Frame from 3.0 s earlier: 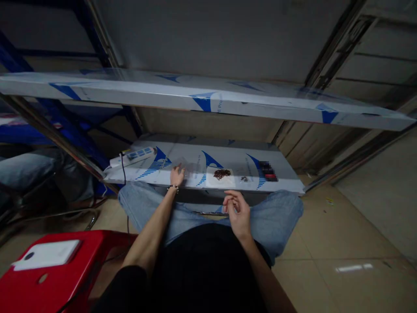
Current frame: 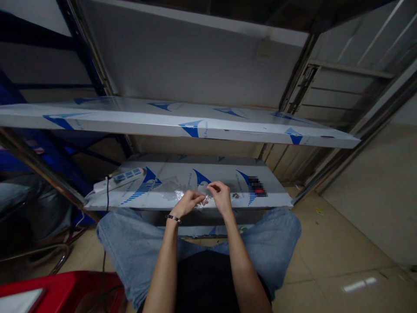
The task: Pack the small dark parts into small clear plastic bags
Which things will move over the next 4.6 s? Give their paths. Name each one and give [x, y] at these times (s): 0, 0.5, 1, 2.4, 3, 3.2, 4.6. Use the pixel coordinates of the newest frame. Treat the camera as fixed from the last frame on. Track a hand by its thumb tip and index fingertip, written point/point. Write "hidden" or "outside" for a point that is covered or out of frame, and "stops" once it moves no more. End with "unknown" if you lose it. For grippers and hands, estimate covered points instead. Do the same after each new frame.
small dark part: hidden hidden hidden hidden [217, 190] [209, 193] [202, 190]
left hand: [207, 198]/[205, 205] [201, 190]/[201, 196] [200, 201]/[200, 188] [200, 203]/[208, 202] [206, 202]/[205, 198] [209, 203]/[206, 198] [207, 192]/[206, 192]
right hand: [208, 187]/[207, 189] [211, 186]/[211, 187] [209, 192]/[210, 190] [202, 205]/[198, 209] [218, 191]/[215, 188] [211, 195]/[210, 194] [203, 190]/[202, 190]

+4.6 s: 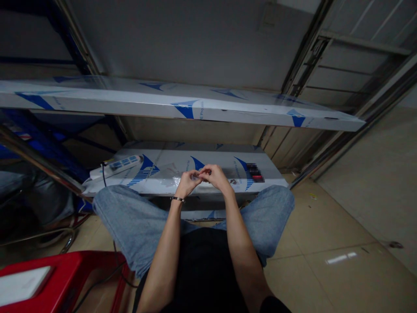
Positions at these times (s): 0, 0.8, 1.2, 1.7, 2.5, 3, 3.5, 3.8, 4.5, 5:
small clear plastic bag: [197, 178] [200, 183] [198, 184] [202, 187] [201, 184] [195, 182] [197, 184] [196, 184] [198, 182] [199, 179]
small dark part: [199, 176] [198, 183] [198, 187] [201, 192] [198, 190] hidden hidden hidden hidden hidden
left hand: [204, 178]/[203, 178] [207, 181]/[205, 179] [205, 177]/[202, 177] [205, 179]/[206, 179] [204, 176]/[205, 174] [196, 170]/[197, 167] [202, 174]/[202, 171] [203, 175]/[204, 172] [204, 172]/[204, 169] [206, 169]/[206, 167]
right hand: [200, 176]/[199, 176] [211, 181]/[212, 181] [213, 183]/[212, 182] [210, 164]/[210, 163] [207, 166]/[205, 169] [200, 184]/[200, 184] [197, 191]/[197, 189] [194, 192]/[195, 192] [195, 188]/[196, 187] [196, 189]/[197, 188]

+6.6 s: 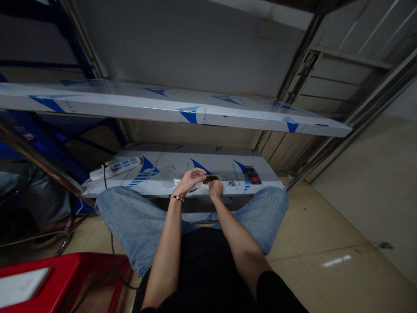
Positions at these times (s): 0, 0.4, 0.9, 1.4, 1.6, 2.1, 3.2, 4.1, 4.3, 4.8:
left hand: [207, 178]/[206, 174] [210, 180]/[208, 177] [213, 180]/[212, 175] [209, 179]/[208, 176] [205, 174]/[205, 171] [201, 173]/[201, 171] [204, 176]/[203, 175] [212, 180]/[210, 177] [209, 176]/[207, 174] [203, 170]/[202, 167]
right hand: [209, 185]/[209, 185] [216, 163]/[215, 163] [205, 172]/[203, 172] [209, 165]/[206, 167] [214, 165]/[212, 166] [209, 183]/[208, 183] [208, 183]/[208, 183] [203, 171]/[202, 171] [208, 164]/[206, 167] [196, 187]/[198, 186]

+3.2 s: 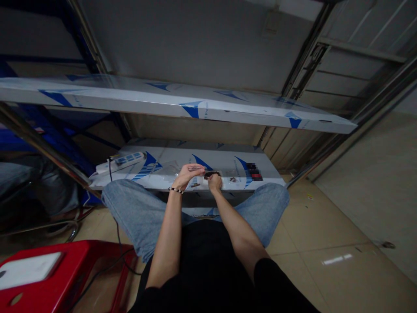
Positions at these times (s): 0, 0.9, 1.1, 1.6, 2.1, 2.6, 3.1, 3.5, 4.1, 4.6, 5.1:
small clear plastic bag: [196, 178] [203, 179] [201, 177] [198, 175] [199, 175] [200, 175] [199, 174] [205, 160] stops
left hand: [205, 171]/[205, 170] [213, 175]/[211, 172] [210, 171]/[208, 169] [205, 164]/[204, 162] [206, 164]/[205, 162] [206, 165]/[206, 162] [207, 164]/[207, 161] [202, 169]/[201, 168] [203, 166]/[201, 166] stops
right hand: [210, 179]/[210, 179] [204, 166]/[204, 166] [210, 159]/[208, 162] [197, 182]/[199, 180] [199, 177]/[201, 179] [200, 180]/[201, 181] [198, 183]/[197, 181] [203, 168]/[202, 170] [203, 168]/[202, 170] [203, 165]/[203, 166] [204, 164]/[204, 165]

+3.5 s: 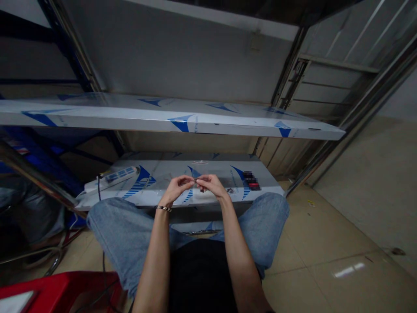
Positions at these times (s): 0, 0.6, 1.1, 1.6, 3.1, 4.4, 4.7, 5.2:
small clear plastic bag: [198, 173] [198, 172] [199, 174] [197, 173] [187, 191] [190, 195] [187, 190] [192, 174]
right hand: [196, 182]/[196, 184] [196, 183]/[195, 184] [196, 179]/[196, 180] [198, 178]/[197, 179] [205, 190]/[205, 191] [195, 181]/[193, 182] [192, 182]/[192, 184] [195, 180]/[195, 182]

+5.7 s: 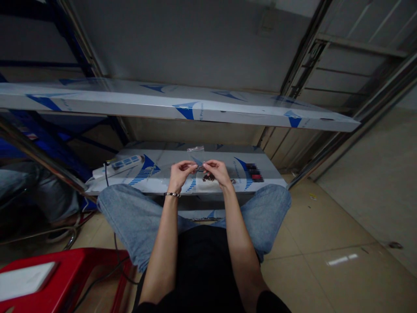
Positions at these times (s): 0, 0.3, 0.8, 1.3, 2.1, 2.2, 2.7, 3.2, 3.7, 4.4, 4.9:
small clear plastic bag: [197, 159] [197, 158] [198, 159] [200, 168] [199, 167] [200, 168] [200, 171] [200, 176] [204, 174] [220, 179] [220, 182]
left hand: [199, 166]/[196, 165] [198, 165]/[195, 165] [199, 168]/[196, 166] [198, 164]/[198, 168] [194, 159]/[197, 163] [195, 159]/[198, 163] [198, 160]/[199, 164] [199, 165]/[200, 167] [201, 164]/[201, 165] [149, 178]/[148, 177] [151, 180]/[146, 177]
right hand: [203, 165]/[204, 166] [203, 166]/[204, 166] [204, 163]/[203, 164] [203, 160]/[204, 163] [203, 159]/[205, 162] [204, 159]/[205, 162] [201, 161]/[201, 166] [202, 166]/[203, 171] [207, 170]/[209, 173] [215, 176]/[219, 168] [183, 187]/[185, 179]

